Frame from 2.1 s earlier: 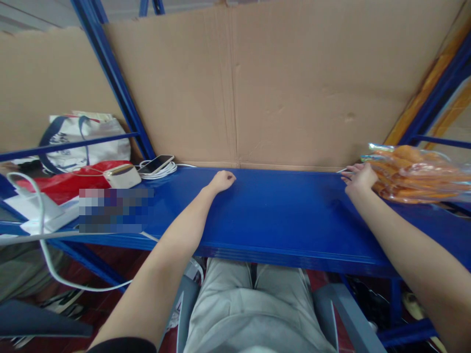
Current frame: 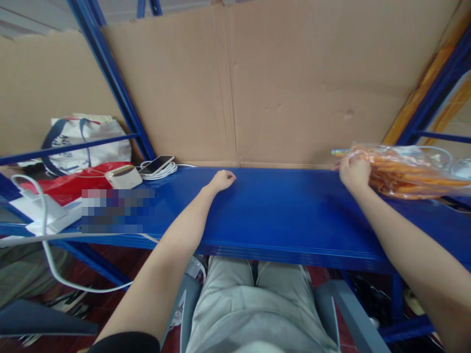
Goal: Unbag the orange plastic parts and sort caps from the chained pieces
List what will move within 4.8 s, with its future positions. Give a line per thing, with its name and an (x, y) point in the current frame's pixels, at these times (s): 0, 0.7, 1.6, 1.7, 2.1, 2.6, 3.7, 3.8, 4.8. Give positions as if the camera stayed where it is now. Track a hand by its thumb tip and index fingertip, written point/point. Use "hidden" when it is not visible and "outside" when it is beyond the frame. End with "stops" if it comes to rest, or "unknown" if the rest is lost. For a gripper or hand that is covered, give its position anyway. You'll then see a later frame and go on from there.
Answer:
clear plastic bag with colorful header: (379, 165) (286, 180) (271, 173) (271, 173) (268, 172) (267, 171) (265, 172) (265, 172) (270, 170)
bunch of orange plastic parts: (383, 166) (284, 180) (270, 175) (270, 175) (268, 175) (267, 174) (264, 175) (264, 175) (269, 175)
left hand: (232, 178)/(237, 180) (233, 178)/(237, 180) (254, 179)/(256, 181) (253, 177)/(255, 179) (253, 174)/(255, 175) (249, 175)/(252, 178) (252, 171)/(247, 178) (252, 171)/(247, 178) (257, 173)/(257, 177)
right hand: (342, 157)/(332, 166) (307, 169)/(302, 176) (285, 187)/(273, 173) unknown

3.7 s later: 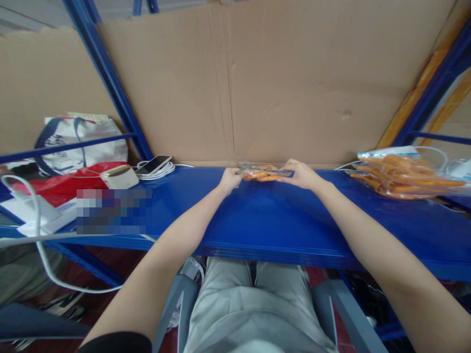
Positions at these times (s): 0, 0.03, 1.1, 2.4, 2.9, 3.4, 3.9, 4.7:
clear plastic bag with colorful header: (263, 173) (263, 173) (268, 170) (268, 163) (269, 166) (268, 162) (268, 160) (263, 134)
bunch of orange plastic parts: (262, 176) (262, 176) (267, 175) (267, 171) (266, 175) (268, 170) (268, 168) (273, 177)
left hand: (250, 172)/(245, 179) (249, 171)/(244, 178) (255, 173)/(255, 177) (255, 171)/(257, 169) (255, 172)/(258, 175) (257, 171)/(257, 165) (254, 164)/(257, 161) (250, 162)/(248, 147)
right hand: (276, 177)/(278, 175) (277, 177)/(278, 176) (281, 168)/(286, 170) (276, 160)/(279, 163) (273, 165)/(273, 168) (275, 157)/(274, 164) (278, 154)/(272, 151) (280, 155)/(273, 139)

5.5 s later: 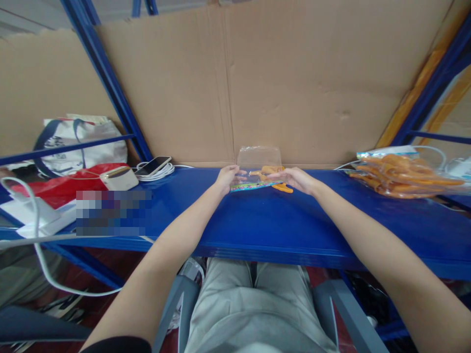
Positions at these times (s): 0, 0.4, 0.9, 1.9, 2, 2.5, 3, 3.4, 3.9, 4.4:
clear plastic bag with colorful header: (258, 168) (260, 169) (269, 175) (258, 181) (258, 182) (262, 182) (241, 174) (257, 154) (262, 148) (248, 132)
left hand: (241, 165)/(241, 166) (242, 167)/(242, 169) (251, 167)/(248, 172) (237, 158)/(239, 167) (235, 157)/(239, 167) (237, 149)/(243, 166) (211, 148)/(220, 160) (241, 159)/(227, 143) (253, 180)/(273, 169) (241, 171)/(257, 160)
right hand: (276, 171)/(268, 178) (277, 167)/(276, 157) (281, 162)/(281, 163) (275, 161)/(276, 169) (276, 159)/(278, 169) (279, 158)/(283, 170) (265, 181)/(274, 186) (271, 168)/(280, 174) (270, 164)/(275, 171) (272, 163)/(270, 166)

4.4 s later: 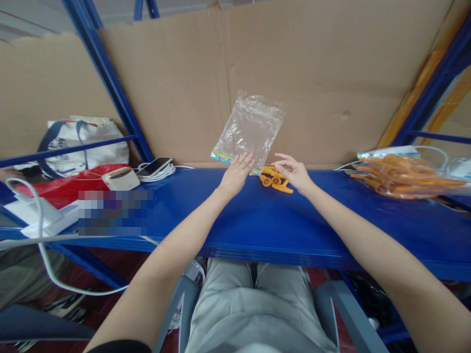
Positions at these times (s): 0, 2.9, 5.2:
clear plastic bag with colorful header: (249, 133) (184, 174) (184, 174)
left hand: (242, 172)/(257, 160) (221, 174)/(219, 168) (218, 176)/(213, 177)
right hand: (272, 164)/(270, 166) (267, 187)/(263, 185) (383, 158)/(355, 162)

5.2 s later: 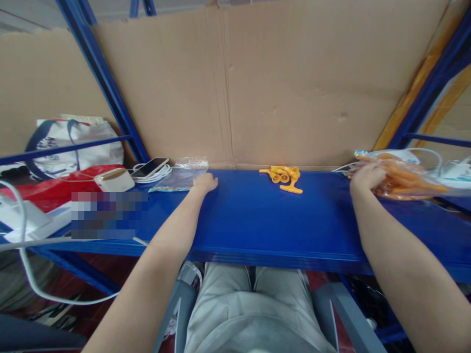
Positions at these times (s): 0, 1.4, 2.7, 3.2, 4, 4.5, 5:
clear bag of orange plastic parts: (397, 174) (273, 172) (273, 176) (272, 164) (270, 168) (259, 156) (255, 171)
left hand: (216, 177)/(211, 179) (255, 189)/(258, 185) (245, 180)/(251, 172) (238, 170)/(247, 161) (243, 179)/(260, 167) (239, 170)/(256, 159) (238, 177)/(249, 167)
right hand: (381, 160)/(353, 163) (276, 160)/(269, 178) (263, 192)/(262, 192) (260, 183)/(253, 174) (289, 160)/(273, 168) (276, 135)/(258, 145) (263, 152)/(257, 154)

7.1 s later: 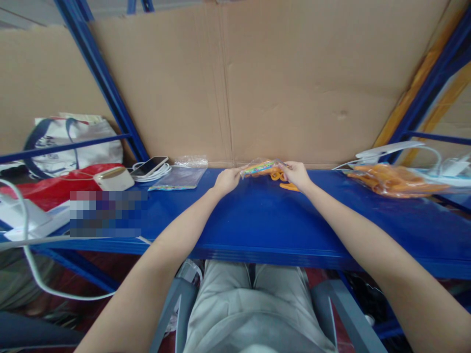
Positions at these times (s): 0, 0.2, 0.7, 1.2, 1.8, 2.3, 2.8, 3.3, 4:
left hand: (239, 173)/(245, 167) (241, 169)/(246, 172) (238, 166)/(239, 169) (241, 164)/(246, 168) (245, 164)/(246, 165) (248, 169)/(247, 174) (244, 167)/(246, 168) (246, 164)/(244, 171) (242, 156)/(243, 150)
right hand: (275, 164)/(276, 171) (275, 166)/(276, 170) (270, 168)/(270, 170) (270, 170)/(267, 170) (271, 167)/(264, 168) (266, 173)/(262, 174) (264, 170)/(261, 171) (264, 170)/(265, 173) (272, 153)/(267, 153)

